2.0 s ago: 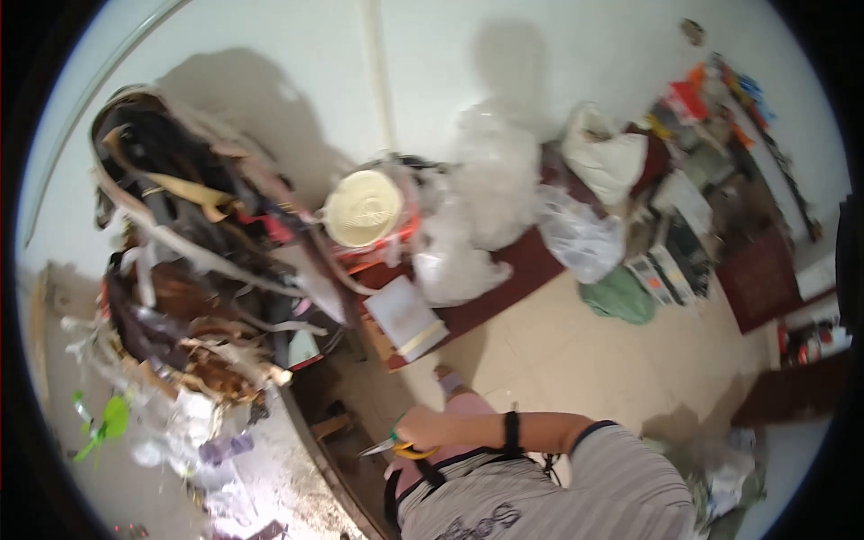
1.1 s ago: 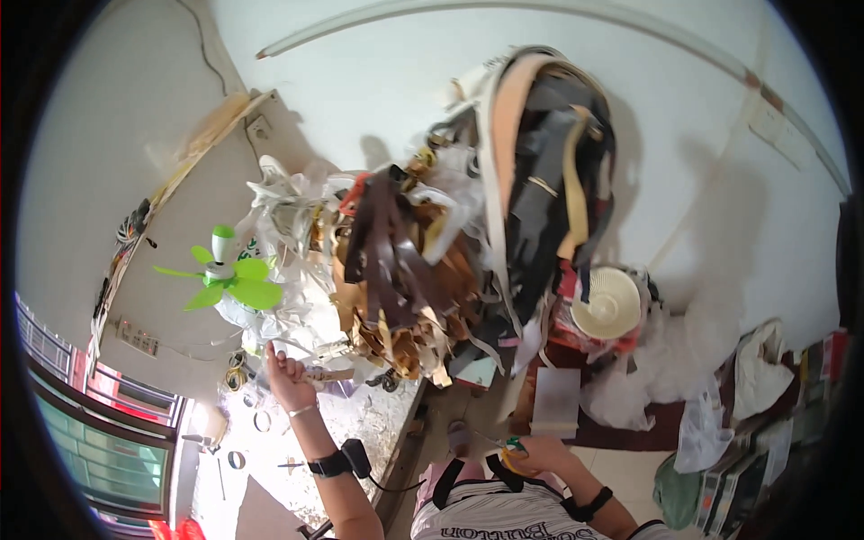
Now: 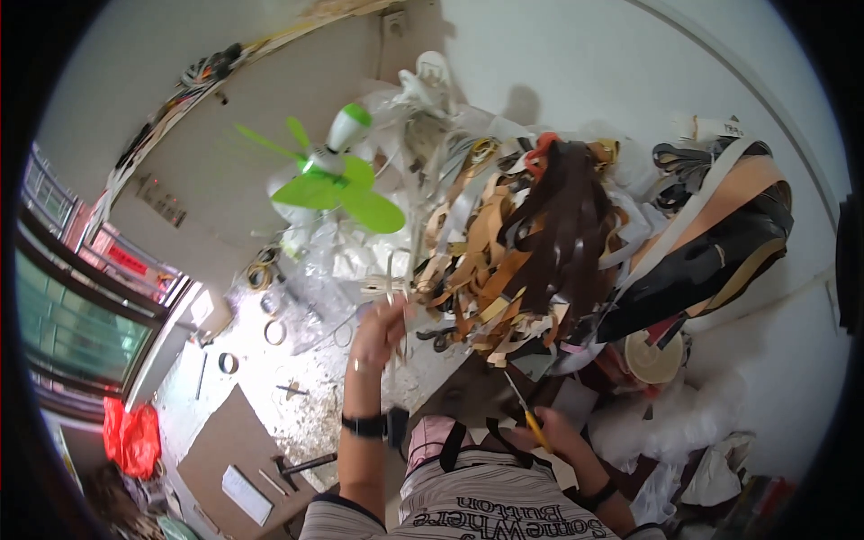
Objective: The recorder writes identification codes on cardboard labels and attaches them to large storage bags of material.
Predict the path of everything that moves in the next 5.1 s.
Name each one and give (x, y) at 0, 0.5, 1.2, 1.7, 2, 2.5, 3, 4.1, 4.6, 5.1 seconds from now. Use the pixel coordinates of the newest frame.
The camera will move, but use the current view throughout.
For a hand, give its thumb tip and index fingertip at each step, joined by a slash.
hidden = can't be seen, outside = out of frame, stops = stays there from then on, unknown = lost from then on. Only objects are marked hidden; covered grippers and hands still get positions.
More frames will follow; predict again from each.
scissors with yellow and green handles: (527, 409) (457, 302) (453, 292) (448, 338) (406, 381) (330, 514) hidden hidden hidden hidden
cardboard label with handwritten code: (389, 288) hidden hidden (338, 468) (344, 489) outside outside hidden hidden hidden
thin white tying strip: (402, 300) (384, 400) (362, 435) (352, 458) (359, 478) outside outside hidden hidden hidden
left hand: (399, 298)/(407, 308) (360, 469)/(364, 474) (349, 465)/(354, 470) (343, 480)/(347, 482) (358, 503)/(364, 503) outside outside unknown
right hand: (522, 430)/(532, 428) (454, 317)/(466, 319) (461, 309)/(471, 313) (458, 354)/(475, 346) (427, 386)/(425, 372) outside outside unknown

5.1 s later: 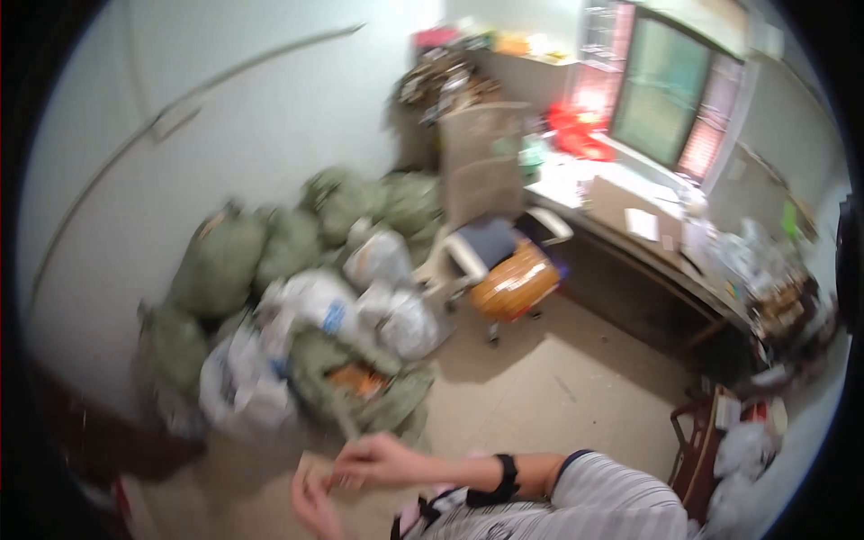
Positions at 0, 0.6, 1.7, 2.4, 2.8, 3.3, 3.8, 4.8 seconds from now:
cardboard label with handwritten code: (319, 471) (319, 419) (319, 443) (330, 448) (329, 448) (317, 450) (325, 441) (328, 476)
thin white tying strip: (354, 480) (355, 383) (338, 397) (339, 424) (339, 440) (317, 437) (305, 442) (318, 453)
left hand: (314, 471)/(312, 462) (312, 422)/(309, 418) (295, 431)/(300, 432) (309, 442)/(307, 440) (326, 450)/(318, 437) (309, 453)/(301, 438) (329, 452)/(320, 449) (314, 468)/(323, 470)
right hand: (345, 467)/(340, 466) (332, 416)/(325, 404) (344, 446)/(330, 443) (336, 426)/(328, 431) (341, 441)/(340, 440) (326, 442)/(332, 444) (327, 419)/(334, 427) (316, 465)/(312, 460)

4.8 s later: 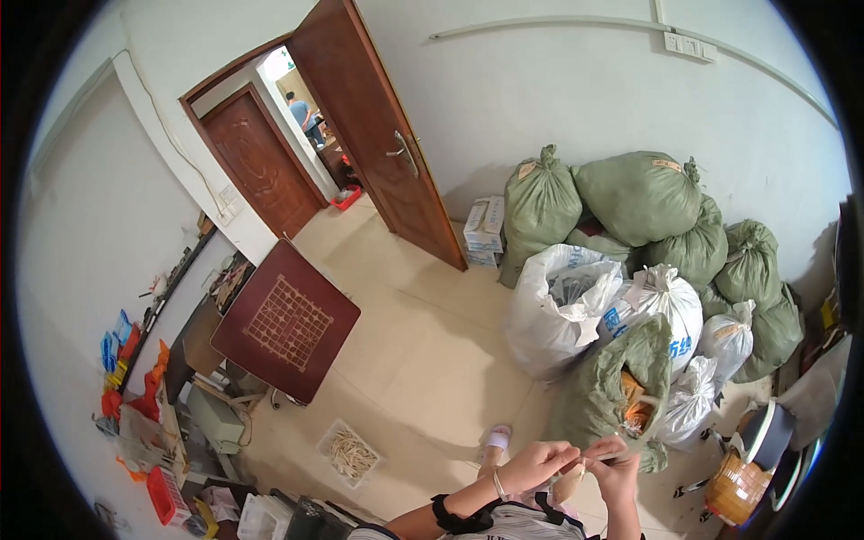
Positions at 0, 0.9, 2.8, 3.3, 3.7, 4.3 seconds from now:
cardboard label with handwritten code: (572, 475) (526, 365) hidden hidden hidden hidden
thin white tying strip: (594, 456) (564, 347) (590, 324) (594, 346) hidden hidden
white woven sack with blue print: (560, 308) (560, 308) (564, 290) (567, 312) (571, 300) (566, 277)
left hand: (576, 458)/(572, 463) (498, 347)/(505, 338) (520, 268)/(513, 270) (554, 299)/(554, 286) (558, 266)/(554, 266) (556, 282)/(550, 281)
right hand: (582, 461)/(587, 456) (538, 344)/(531, 345) (573, 314)/(574, 323) (581, 338)/(580, 343) (596, 331)/(593, 342) (564, 284)/(563, 292)

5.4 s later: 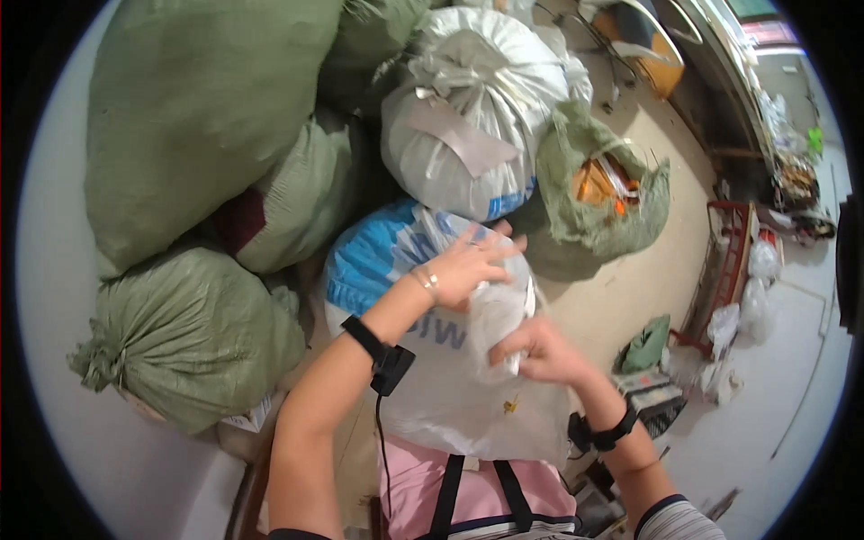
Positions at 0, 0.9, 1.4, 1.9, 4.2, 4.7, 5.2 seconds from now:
cardboard label with handwritten code: hidden hidden (586, 270) (542, 278) (505, 236) (499, 240) (501, 243)
thin white tying strip: hidden hidden hidden hidden (532, 275) (551, 302) (504, 261)
white woven sack with blue print: (445, 324) (469, 307) (458, 301) (478, 295) (432, 286) (440, 287) (441, 290)
left hand: (464, 301)/(513, 272) (424, 263)/(426, 250) (418, 306)/(422, 291) (449, 332)/(455, 295) (431, 309)/(433, 289) (448, 315)/(440, 294) (454, 316)/(441, 289)
right hand: (513, 364)/(496, 359) (490, 339)/(498, 329) (583, 319)/(602, 293) (490, 331)/(495, 305) (472, 283)/(464, 275) (515, 302)/(507, 295) (518, 306)/(513, 285)

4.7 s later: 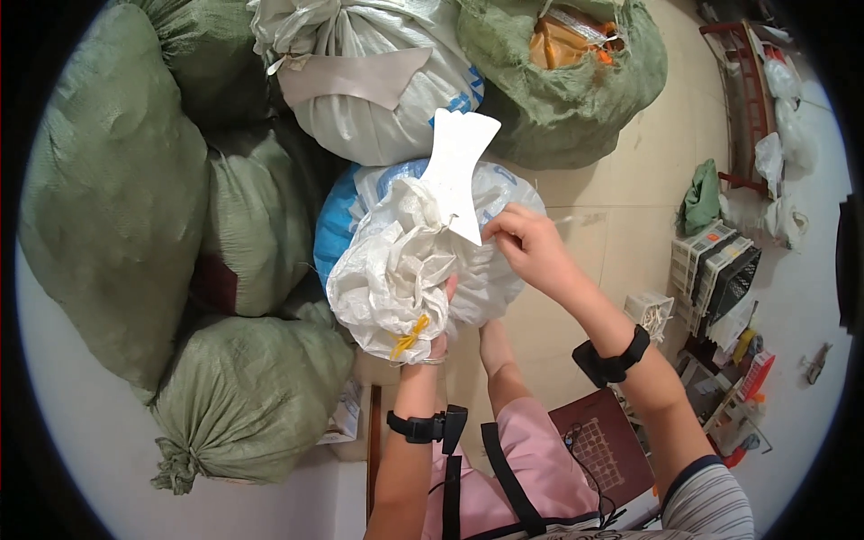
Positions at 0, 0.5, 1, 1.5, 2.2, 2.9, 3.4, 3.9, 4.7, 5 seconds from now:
cardboard label with handwritten code: (456, 171) (457, 177) (461, 143) (470, 140) (469, 145) (429, 215) (426, 204) (328, 358) (373, 236) (373, 236)
thin white tying strip: (547, 221) (465, 198) (387, 181) (381, 200) (319, 268) (472, 311) (481, 337) (464, 351) (379, 202) (392, 223)
white woven sack with blue print: (416, 256) (417, 260) (434, 246) (440, 249) (437, 246) (423, 251) (438, 251) (445, 250) (430, 252) (422, 248)
left hand: (438, 284)/(422, 263) (440, 286)/(418, 259) (462, 280)/(452, 231) (478, 275)/(470, 227) (351, 289)/(352, 281) (489, 344)/(485, 334) (390, 214)/(402, 222) (490, 334)/(503, 312) (353, 247)/(377, 252) (368, 273)/(391, 257)
right hand: (502, 240)/(489, 236) (509, 242)/(492, 219) (463, 306)/(447, 261) (466, 312)/(454, 268) (448, 277)/(448, 242) (446, 280)/(431, 252) (430, 278)/(425, 275) (516, 263)/(519, 257) (445, 288)/(433, 278) (460, 308)/(445, 285)

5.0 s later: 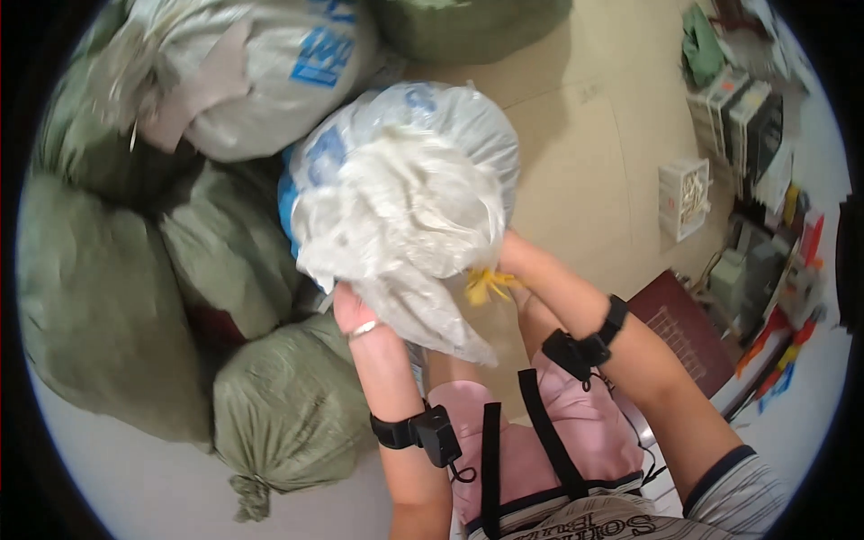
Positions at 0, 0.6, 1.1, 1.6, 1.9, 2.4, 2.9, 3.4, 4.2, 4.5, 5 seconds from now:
thin white tying strip: (316, 200) (360, 240) (369, 266) (431, 212) (419, 215) (444, 249) (434, 268) (425, 240) (434, 242) (431, 237) (443, 243)
white woven sack with blue print: (401, 196) (418, 181) (404, 188) (395, 186) (408, 175) stops
left hand: (338, 253)/(354, 227) (329, 235)/(371, 235) (321, 269)/(345, 298) (412, 231)/(419, 202) (399, 224)/(405, 204) (403, 270)/(424, 260) (450, 314)/(450, 302) (425, 249)/(419, 255) (426, 248)/(439, 258) (428, 246)/(437, 259) (443, 249)/(443, 260)
right hand: (439, 258)/(417, 235) (424, 180)/(433, 163) (390, 187)/(390, 143) (420, 198)/(438, 198) (430, 225)/(456, 255) (457, 252)/(456, 275) (433, 265)/(425, 260) (446, 274)/(439, 276) (446, 242)/(447, 220) (442, 238)/(441, 230) (459, 220)/(456, 229)

